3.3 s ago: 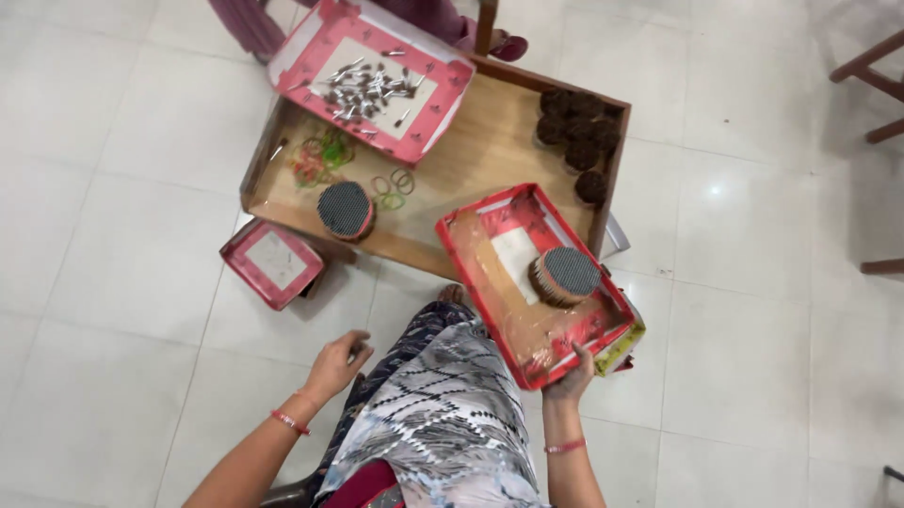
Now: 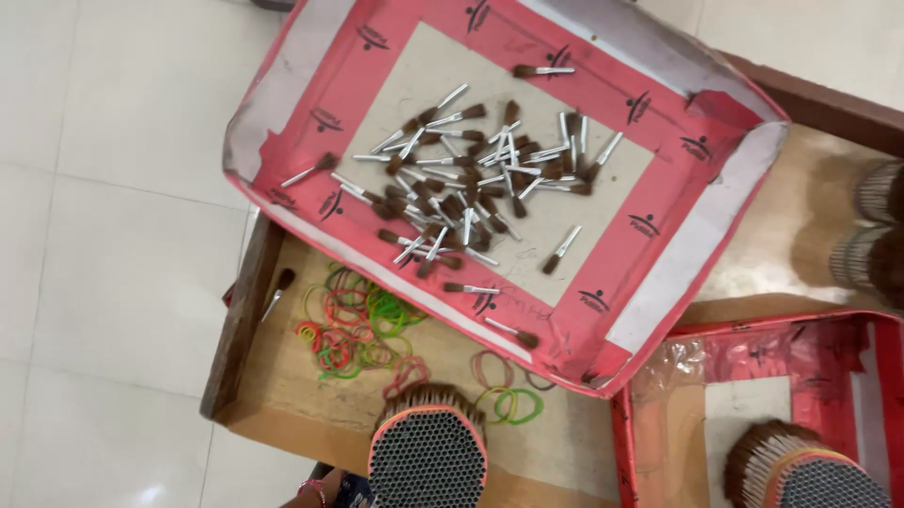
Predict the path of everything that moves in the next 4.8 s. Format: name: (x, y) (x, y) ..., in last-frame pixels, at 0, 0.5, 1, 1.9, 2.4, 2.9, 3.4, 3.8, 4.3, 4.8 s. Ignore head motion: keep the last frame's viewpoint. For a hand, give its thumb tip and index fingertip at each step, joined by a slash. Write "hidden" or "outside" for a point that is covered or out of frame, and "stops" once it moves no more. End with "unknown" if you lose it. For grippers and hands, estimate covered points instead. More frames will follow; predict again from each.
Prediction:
red cardboard tray with brown tape: (770, 444) (770, 444) (770, 444) (770, 444) (770, 444) (770, 444) (763, 466) outside (510, 479) outside
round bundle of brush heads with orange bands: (428, 452) (428, 452) (428, 452) (428, 452) (428, 452) (428, 452) (451, 458) outside outside outside
round bundle of brush heads with pale bands: (805, 477) (805, 477) (805, 477) (805, 477) (805, 477) (805, 477) (805, 477) outside (504, 473) outside
left hand: (373, 500)/(372, 485) (374, 426)/(375, 413) (385, 436)/(387, 417) (338, 491)/(331, 481) (212, 445)/(204, 439) outside outside/(440, 473) outside outside outside/(640, 480)

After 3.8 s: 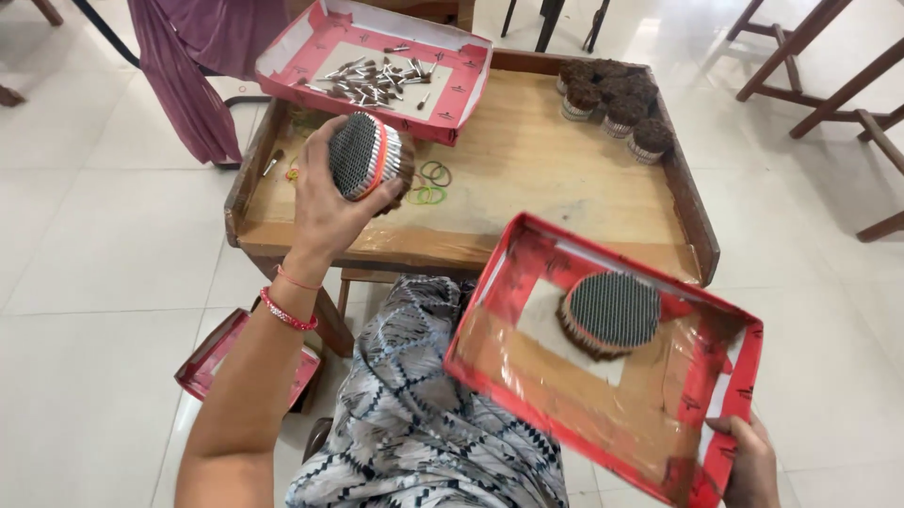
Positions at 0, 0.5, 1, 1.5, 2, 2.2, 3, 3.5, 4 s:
red cardboard tray with brown tape: (605, 360) (474, 392) (462, 382) stops
round bundle of brush heads with orange bands: (369, 162) (485, 205) (506, 206) (506, 210) (482, 196) (481, 190) (471, 199) (469, 200) (461, 209)
round bundle of brush heads with pale bands: (610, 315) (465, 378) (448, 369) stops
small cluster of green and dark rubber bands: (429, 182) (429, 182) (429, 182) (332, 160) hidden hidden hidden hidden hidden
left hand: (394, 185)/(341, 121) (500, 240)/(472, 167) (517, 217)/(483, 170) (403, 180)/(375, 143) (443, 190)/(437, 183) (466, 203)/(458, 194) (452, 209)/(442, 170) (451, 207)/(442, 159) (451, 197)/(439, 147)
right hand: (715, 418)/(708, 400) (572, 396)/(565, 378) (499, 246)/(532, 166) (496, 247)/(533, 167) (475, 231)/(490, 151) (474, 231)/(490, 160) (460, 235)/(484, 164) (460, 232)/(483, 161) (452, 244)/(472, 176)

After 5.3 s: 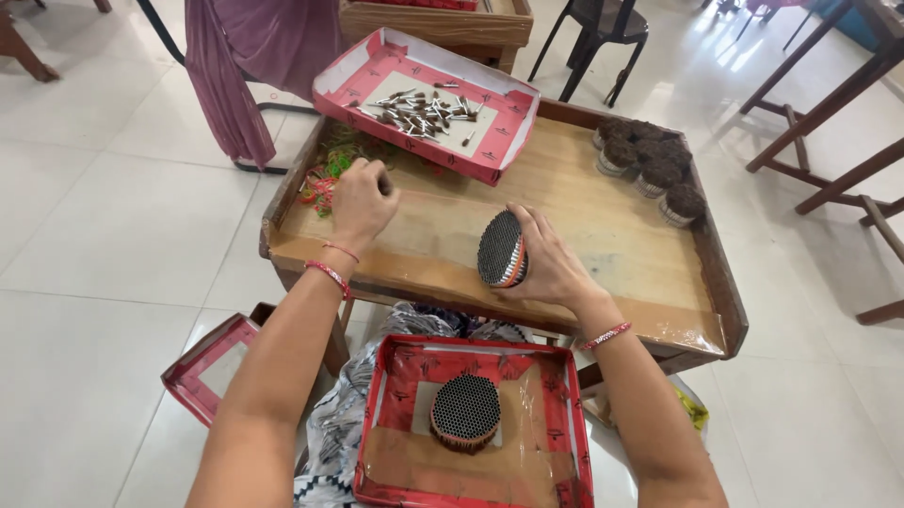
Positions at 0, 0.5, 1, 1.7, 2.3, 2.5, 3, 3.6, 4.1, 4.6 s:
round bundle of brush heads with orange bands: (506, 251) (512, 235) (503, 236) (502, 234) (505, 234) (509, 232) (494, 248) (522, 245) (516, 250) (516, 255)
left hand: (392, 187)/(381, 187) (469, 237)/(473, 216) (491, 230)/(495, 199) (490, 232)/(494, 197) (486, 234)/(478, 221) (486, 235)/(486, 239) (504, 186)/(490, 194) (504, 210)/(498, 203) (512, 240)/(507, 216) (492, 252)/(482, 227)
right hand: (500, 293)/(515, 203) (495, 267)/(535, 190) (490, 264)/(525, 191) (492, 258)/(527, 190) (495, 265)/(524, 188) (503, 267)/(526, 188) (487, 289)/(511, 201) (520, 285)/(529, 199) (505, 285)/(530, 211) (509, 286)/(533, 201)

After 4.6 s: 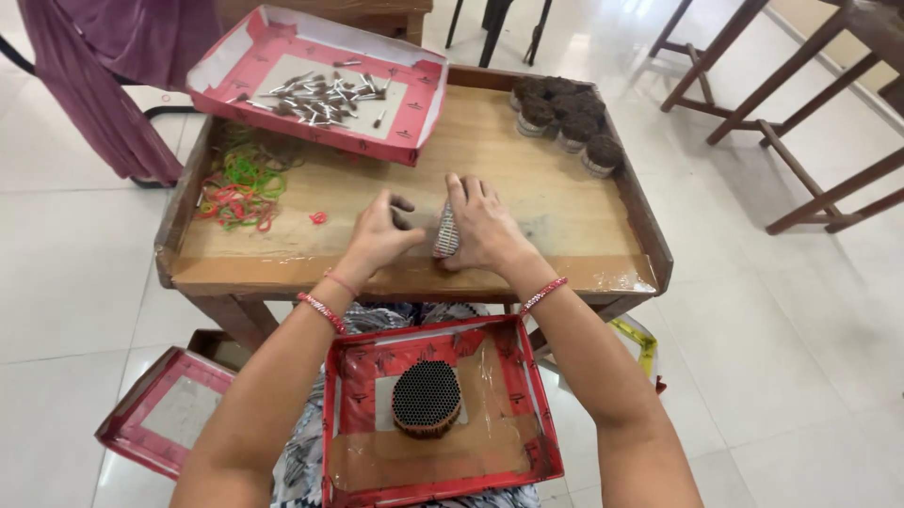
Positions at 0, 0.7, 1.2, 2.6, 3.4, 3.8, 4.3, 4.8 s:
round bundle of brush heads with orange bands: (451, 231) (454, 216) (442, 220) (411, 232) (408, 228) (408, 225) stops
left hand: (427, 232)/(412, 208) (430, 205)/(432, 210) (417, 206)/(408, 208) (418, 216)/(407, 186) (418, 225)/(399, 187) (385, 192)/(379, 193) (372, 204)/(370, 203) (406, 244)/(400, 217)
right hand: (449, 264)/(458, 173) (453, 259)/(453, 165) (444, 262)/(451, 165) (420, 277)/(420, 176) (419, 274)/(414, 174) (426, 272)/(416, 171) (425, 260)/(427, 167) (428, 259)/(430, 167)

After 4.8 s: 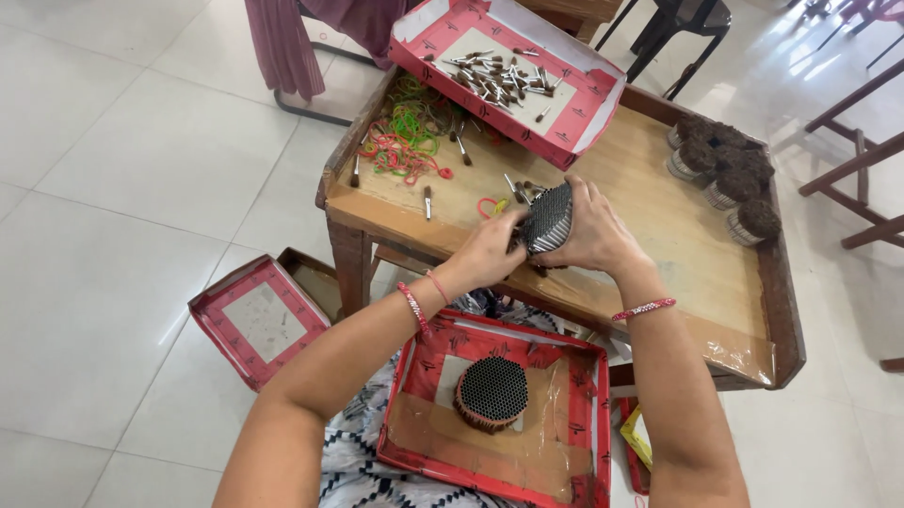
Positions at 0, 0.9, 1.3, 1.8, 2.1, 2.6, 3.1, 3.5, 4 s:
round bundle of brush heads with orange bands: (548, 222) (577, 221) (580, 220) (579, 218) (582, 218) (592, 211) stops
left hand: (523, 240)/(525, 213) (494, 197)/(508, 182) (497, 222)/(502, 216) (418, 138)/(422, 134) (425, 139)/(426, 128) (460, 135)/(463, 128) (466, 143)/(472, 136) (480, 164)/(484, 160) (536, 180)/(522, 158)
right hand: (540, 262)/(574, 174) (562, 264)/(598, 174) (564, 269)/(603, 170) (553, 248)/(598, 180) (552, 248)/(601, 177) (542, 271)/(552, 243) (566, 246)/(575, 225) (576, 172)/(585, 151) (587, 153)/(592, 136)

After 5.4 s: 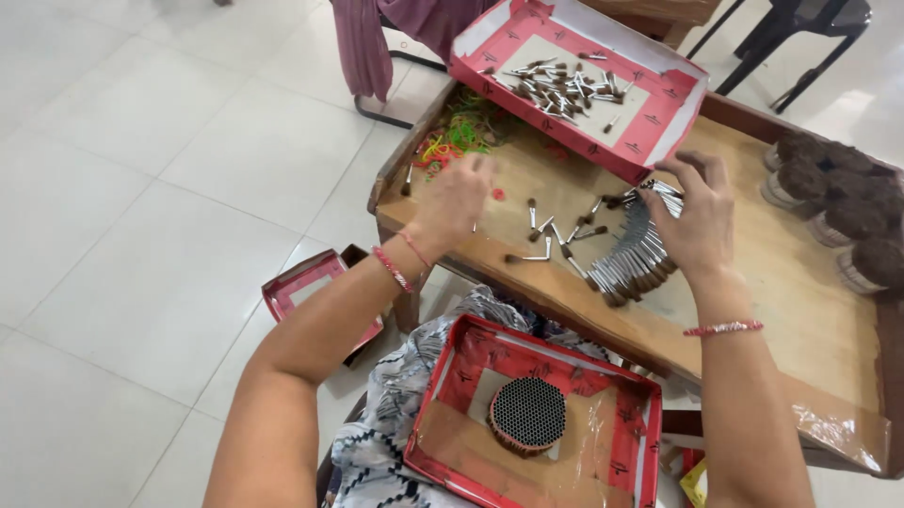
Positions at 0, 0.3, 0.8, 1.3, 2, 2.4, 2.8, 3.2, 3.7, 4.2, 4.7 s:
left hand: (478, 194)/(488, 178) (418, 182)/(419, 170) (479, 234)/(484, 227) (478, 185)/(472, 174) (405, 120)/(412, 116) (413, 183)/(410, 172) (490, 256)/(486, 226) (482, 237)/(485, 218) (512, 231)/(515, 220) (514, 256)/(515, 245) (553, 292)/(554, 270)
right hand: (643, 196)/(656, 169) (592, 227)/(594, 211) (546, 220)/(529, 207) (558, 239)/(562, 232) (552, 257)/(553, 246) (553, 255)/(554, 245) (505, 264)/(503, 247) (535, 267)/(526, 259) (611, 316)/(614, 301) (581, 283)/(584, 275) (598, 292)/(602, 284)

